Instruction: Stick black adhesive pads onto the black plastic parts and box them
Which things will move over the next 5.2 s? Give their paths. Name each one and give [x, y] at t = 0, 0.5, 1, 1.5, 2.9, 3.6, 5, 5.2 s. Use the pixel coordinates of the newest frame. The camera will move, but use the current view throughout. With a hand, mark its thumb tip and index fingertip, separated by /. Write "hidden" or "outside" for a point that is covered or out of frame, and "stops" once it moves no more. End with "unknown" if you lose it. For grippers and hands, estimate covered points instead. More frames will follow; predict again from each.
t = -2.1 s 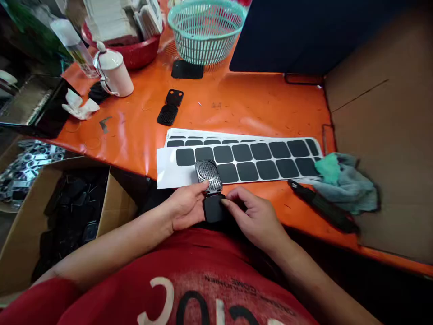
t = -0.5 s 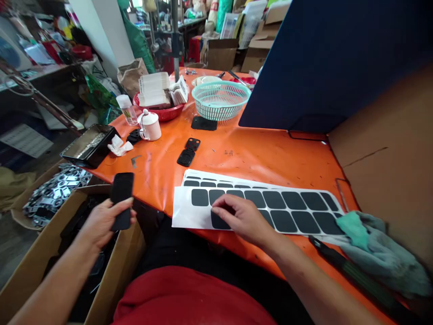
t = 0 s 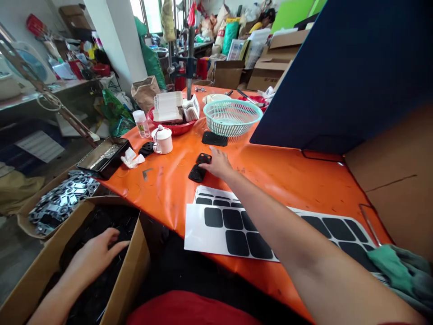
black hinged plastic part: [200, 168] [208, 177] [198, 269] [172, 254] [201, 264] [185, 236] [238, 283] [239, 281]
black adhesive pad: [237, 243] [237, 243] [237, 243] hidden [233, 247] [230, 247] [250, 257] [247, 257]
white sheet of black adhesive pads: [271, 237] [271, 237] [271, 237] [271, 237] [277, 241] [272, 238] [262, 237] [262, 237]
left hand: [128, 240]/[120, 237] [178, 224]/[181, 231] [212, 246]/[210, 243] [183, 232]/[182, 228] [210, 233]/[210, 235] [195, 212]/[192, 211] [242, 278]/[252, 255] [240, 277]/[254, 256]
right hand: [200, 165]/[207, 150] [219, 162]/[224, 164] [223, 230]/[220, 232] [217, 249]/[214, 240] [233, 255]/[216, 252] [251, 264]/[235, 262] [259, 249]/[261, 247] [255, 248]/[256, 248]

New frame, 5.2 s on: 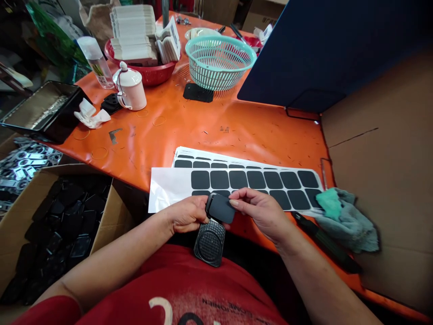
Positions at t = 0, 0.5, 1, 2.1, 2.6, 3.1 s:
right hand: [230, 200]/[230, 200] [227, 198]/[229, 198] [226, 198]/[228, 198] [224, 198]/[224, 199] [226, 198]/[222, 200] [243, 197]/[233, 199]

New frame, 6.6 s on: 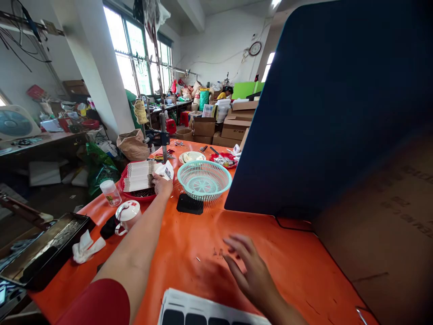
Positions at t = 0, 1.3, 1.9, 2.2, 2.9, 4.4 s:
turquoise plastic basket: [204, 181] hidden outside stops
stack of flat white printed cartons: [164, 172] [168, 317] outside outside outside outside
left hand: [171, 178]/[157, 174] [151, 308]/[154, 274] outside outside/[177, 320] outside outside

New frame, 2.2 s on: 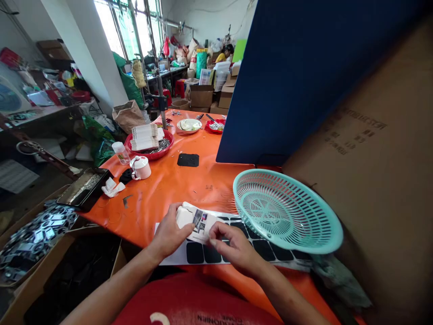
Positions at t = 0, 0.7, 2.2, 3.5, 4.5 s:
stack of flat white printed cartons: [198, 224] [206, 251] [212, 258] [179, 220] [171, 223]
left hand: [193, 225]/[185, 207] [206, 260]/[207, 238] [209, 279]/[210, 245] [173, 209]/[175, 203] [173, 232]/[165, 209]
right hand: [210, 242]/[209, 242] [222, 227]/[206, 217] [221, 224]/[224, 229] [276, 286]/[277, 289] [173, 236]/[167, 206]

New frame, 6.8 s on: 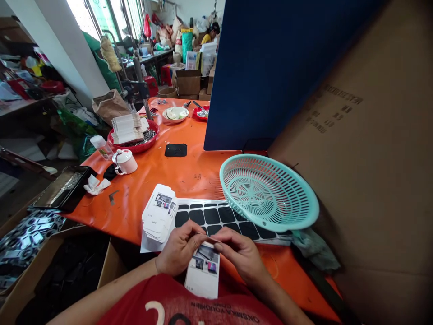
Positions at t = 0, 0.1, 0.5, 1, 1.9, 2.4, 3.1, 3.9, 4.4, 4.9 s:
small white printed carton: [204, 268] [205, 272] [206, 265] [205, 268] [257, 189] [240, 188] stops
small white printed carton: hidden hidden hidden hidden hidden [192, 222] [206, 229] [198, 261] [198, 265] [195, 273]
left hand: [205, 235]/[204, 235] [207, 239]/[203, 245] [212, 240]/[207, 237] [210, 244]/[208, 244] [160, 209]/[146, 192] [183, 219]/[187, 208] [205, 236]/[205, 216] [203, 232]/[197, 238] [207, 232]/[203, 235] [196, 244]/[199, 252]
right hand: [215, 243]/[212, 241] [219, 245]/[214, 249] [213, 243]/[214, 245] [220, 247]/[218, 252] [272, 191]/[282, 186] [211, 220]/[209, 204] [209, 224]/[215, 227] [211, 241]/[208, 242] [209, 243]/[210, 240] [207, 264]/[200, 253]

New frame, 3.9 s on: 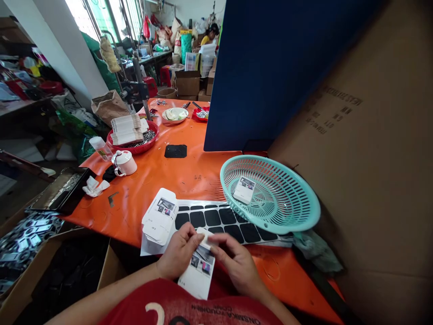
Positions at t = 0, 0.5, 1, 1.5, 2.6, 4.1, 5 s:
small white printed carton: [199, 265] [200, 270] [197, 278] [251, 191] [256, 183] stops
small white printed carton: hidden hidden hidden [160, 213] [208, 233] [197, 271] [244, 190]
left hand: [204, 235]/[197, 240] [209, 235]/[203, 238] [197, 248]/[200, 255] [153, 205]/[149, 200] [206, 244]/[208, 222] [204, 238]/[199, 237] [157, 211]/[147, 196]
right hand: [212, 244]/[208, 245] [210, 246]/[211, 243] [209, 268]/[201, 257] [266, 203]/[276, 187] [214, 227]/[215, 228] [207, 246]/[208, 248] [261, 203]/[272, 185]

